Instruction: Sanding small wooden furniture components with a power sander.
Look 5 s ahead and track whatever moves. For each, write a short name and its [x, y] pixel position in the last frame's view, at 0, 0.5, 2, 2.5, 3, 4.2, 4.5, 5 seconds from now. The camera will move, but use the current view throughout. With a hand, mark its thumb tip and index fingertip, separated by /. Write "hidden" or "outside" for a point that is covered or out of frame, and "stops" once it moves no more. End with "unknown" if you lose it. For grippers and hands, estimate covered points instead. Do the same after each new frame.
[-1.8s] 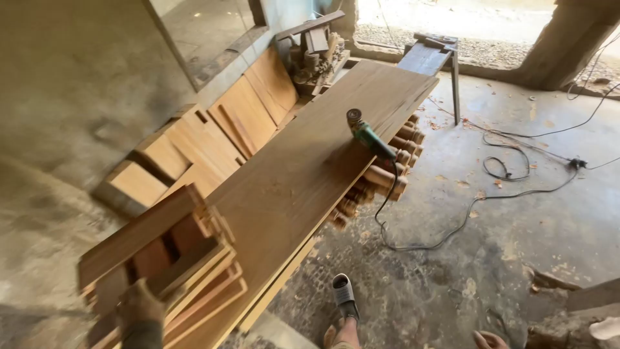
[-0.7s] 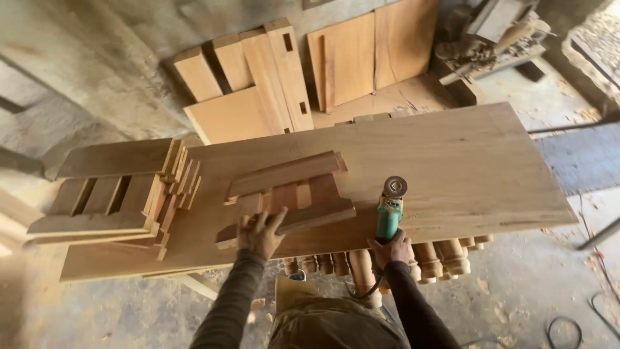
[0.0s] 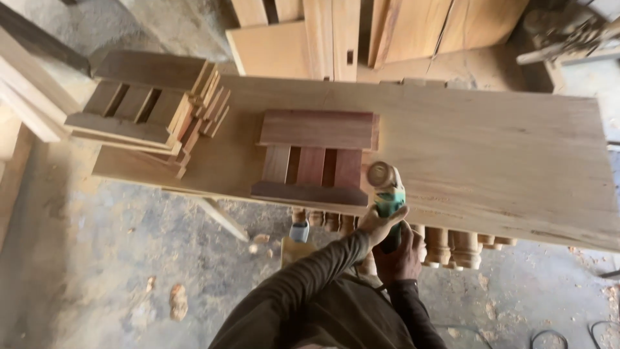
reddish slatted wooden panel: [314, 156] [314, 156] [303, 164] [309, 168] [311, 169] [321, 172] [321, 171] [336, 164]
green corded power sander: [389, 203] [402, 249] [349, 260] [398, 266] [391, 258] [401, 260] [401, 260] [383, 254]
left hand: [401, 215]/[391, 211] [397, 244]/[411, 248] [278, 227]/[272, 210] [276, 228]/[271, 212] [276, 229]/[271, 212] [276, 227]/[270, 213] [270, 227]/[269, 209] [305, 156]/[301, 120]
right hand: [373, 243]/[401, 226] [373, 288]/[384, 282] [314, 261]/[335, 256] [358, 254]/[376, 257] [347, 247]/[365, 247] [360, 253]/[379, 253] [362, 249]/[378, 250] [338, 242]/[357, 244]

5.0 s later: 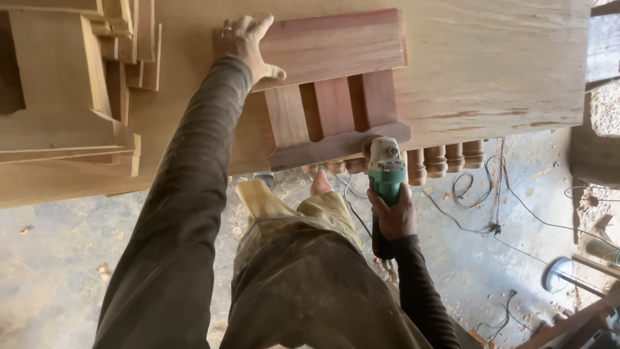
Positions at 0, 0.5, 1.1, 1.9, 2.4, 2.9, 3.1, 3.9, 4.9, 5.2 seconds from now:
green corded power sander: [387, 181] [334, 188] [336, 185] [341, 170] [310, 181] [366, 164] [392, 157] [373, 169] [338, 178] [393, 163]
left hand: [285, 78]/[268, 13] [284, 76]/[264, 12] [281, 76]/[262, 11] [281, 76]/[262, 12] [280, 78]/[261, 15] [277, 75]/[257, 13] [274, 77]/[255, 15] [275, 72]/[253, 11] stops
right hand: [371, 193]/[385, 187] [325, 207]/[343, 191] [322, 205]/[340, 187] [326, 190]/[346, 169] [303, 204]/[321, 171] [353, 182]/[371, 164] [379, 173]/[394, 161] [361, 183]/[379, 172] [328, 200]/[346, 174] [381, 179]/[397, 166]

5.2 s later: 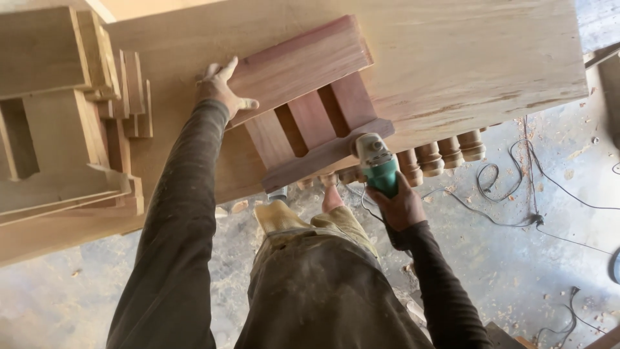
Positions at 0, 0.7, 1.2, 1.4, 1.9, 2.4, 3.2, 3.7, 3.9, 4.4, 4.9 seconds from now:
reddish slatted wooden panel: [303, 102] [314, 89] [323, 25] [318, 35] [304, 61] [326, 80] [341, 84] [336, 91] stops
green corded power sander: [380, 174] [460, 198] [465, 194] [467, 190] [469, 191] [384, 184] [348, 180] [388, 164] [411, 156] [436, 142] [419, 149]
left hand: [257, 108]/[233, 57] [265, 120]/[224, 90] [289, 84]/[265, 10] [281, 91]/[255, 29] [263, 119]/[243, 77] [287, 40]/[264, 4] [316, 53]/[284, 24] [304, 62]/[278, 35] [302, 65]/[277, 39] [301, 67]/[278, 39] [305, 60]/[280, 35]
right hand: [369, 191]/[386, 176] [456, 196]/[446, 198] [467, 194]/[457, 188] [475, 190]/[458, 183] [486, 197]/[460, 182] [375, 196]/[393, 176] [336, 197]/[358, 164] [373, 177]/[396, 154] [397, 165]/[418, 148] [426, 142]/[438, 138] [406, 155]/[421, 145]

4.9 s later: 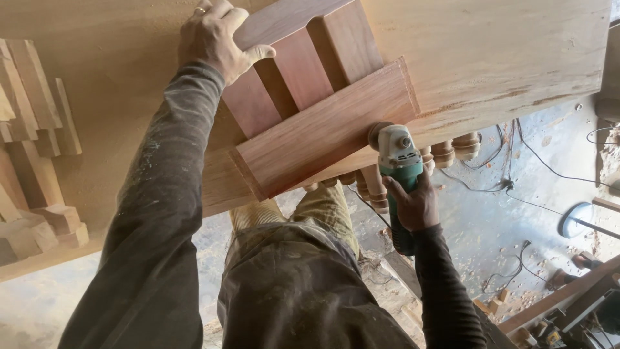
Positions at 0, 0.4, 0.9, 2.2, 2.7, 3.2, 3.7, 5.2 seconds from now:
green corded power sander: [401, 171] [378, 182] [329, 203] [381, 177] [413, 159] [406, 152] [387, 168] [314, 196]
left hand: [274, 55]/[241, 19] [278, 51]/[247, 12] [286, 48]/[251, 11] [281, 50]/[249, 8] [278, 58]/[246, 22] [281, 57]/[248, 20] [287, 52]/[256, 8] [290, 49]/[260, 12]
right hand: [387, 179]/[404, 164] [363, 195]/[389, 168] [316, 224]/[340, 184] [366, 188]/[386, 167] [399, 162]/[413, 152] [394, 157]/[408, 147] [372, 176]/[391, 159] [303, 223]/[322, 176]

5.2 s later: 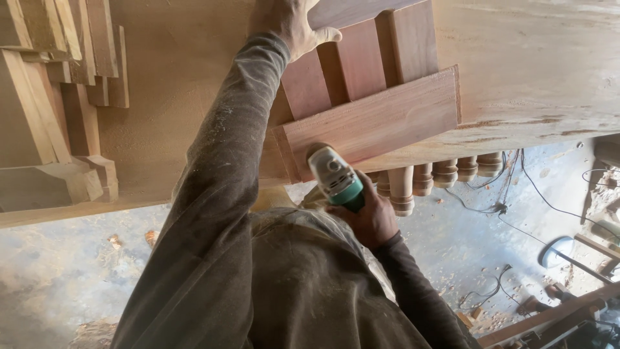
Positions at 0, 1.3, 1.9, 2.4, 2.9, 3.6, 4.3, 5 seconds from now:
green corded power sander: [343, 188] [416, 175] [386, 184] [456, 160] [436, 164] [341, 183] [386, 167] [436, 154]
left hand: [342, 39]/outside [331, 33]/outside [330, 36]/outside [327, 46]/[303, 4] [336, 47]/[313, 5] [352, 30]/outside [349, 39]/outside [341, 46]/[319, 2]
right hand: [328, 212]/[353, 169] [400, 183]/[415, 170] [370, 199]/[394, 172] [441, 163]/[453, 154] [421, 167]/[434, 158] [327, 207]/[352, 163] [370, 186]/[393, 154] [419, 166]/[438, 148]

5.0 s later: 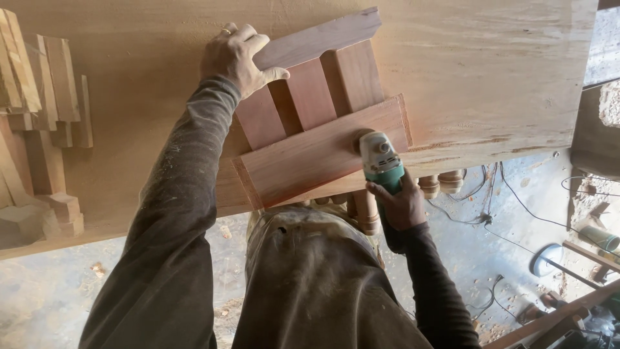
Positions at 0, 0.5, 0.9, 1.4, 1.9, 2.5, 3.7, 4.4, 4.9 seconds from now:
reddish slatted wooden panel: [313, 110] [312, 112] [314, 109] [319, 104] [319, 104] [323, 102] [321, 105] [314, 108] [316, 108]
green corded power sander: [385, 174] [418, 163] [410, 162] [381, 163] [319, 186] [301, 180] [383, 147] [416, 138] [386, 145]
left hand: [286, 80]/[262, 42] [285, 82]/[260, 44] [286, 78]/[260, 40] [294, 72]/[266, 34] [296, 65]/[271, 30] [299, 63]/[274, 37] [293, 71]/[269, 38] [286, 76]/[260, 44] [287, 74]/[262, 41]
right hand: [369, 186]/[388, 167] [404, 163]/[414, 160] [397, 164]/[406, 160] [367, 171]/[381, 159] [304, 208]/[326, 172] [289, 204]/[308, 163] [367, 161]/[383, 144] [405, 139]/[411, 137] [371, 153]/[382, 145]

